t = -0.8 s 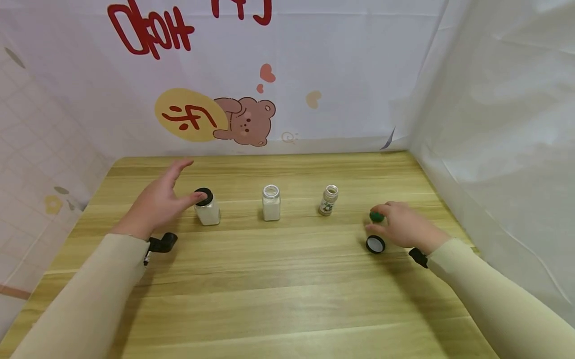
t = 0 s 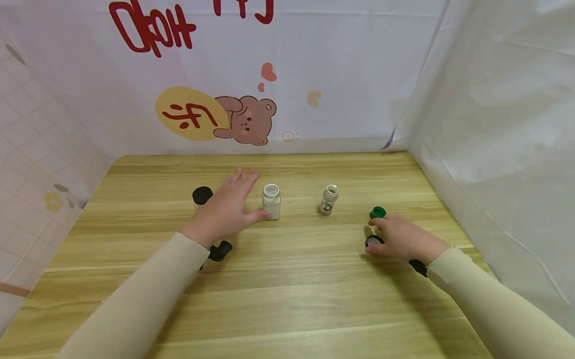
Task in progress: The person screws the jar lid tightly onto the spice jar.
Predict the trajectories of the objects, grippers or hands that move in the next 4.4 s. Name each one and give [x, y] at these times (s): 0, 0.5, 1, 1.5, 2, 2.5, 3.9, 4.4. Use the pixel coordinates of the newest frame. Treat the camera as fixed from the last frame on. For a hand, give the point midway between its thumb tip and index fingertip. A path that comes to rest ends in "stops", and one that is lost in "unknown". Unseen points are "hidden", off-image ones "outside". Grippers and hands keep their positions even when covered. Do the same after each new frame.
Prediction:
black jar lid: [375, 242] [375, 243] [376, 244] [376, 243] [376, 245] [374, 248] [316, 220] [298, 201]
right hand: [368, 239] [370, 247] [374, 249] [375, 249] [376, 251] [373, 253] [315, 227] [298, 206]

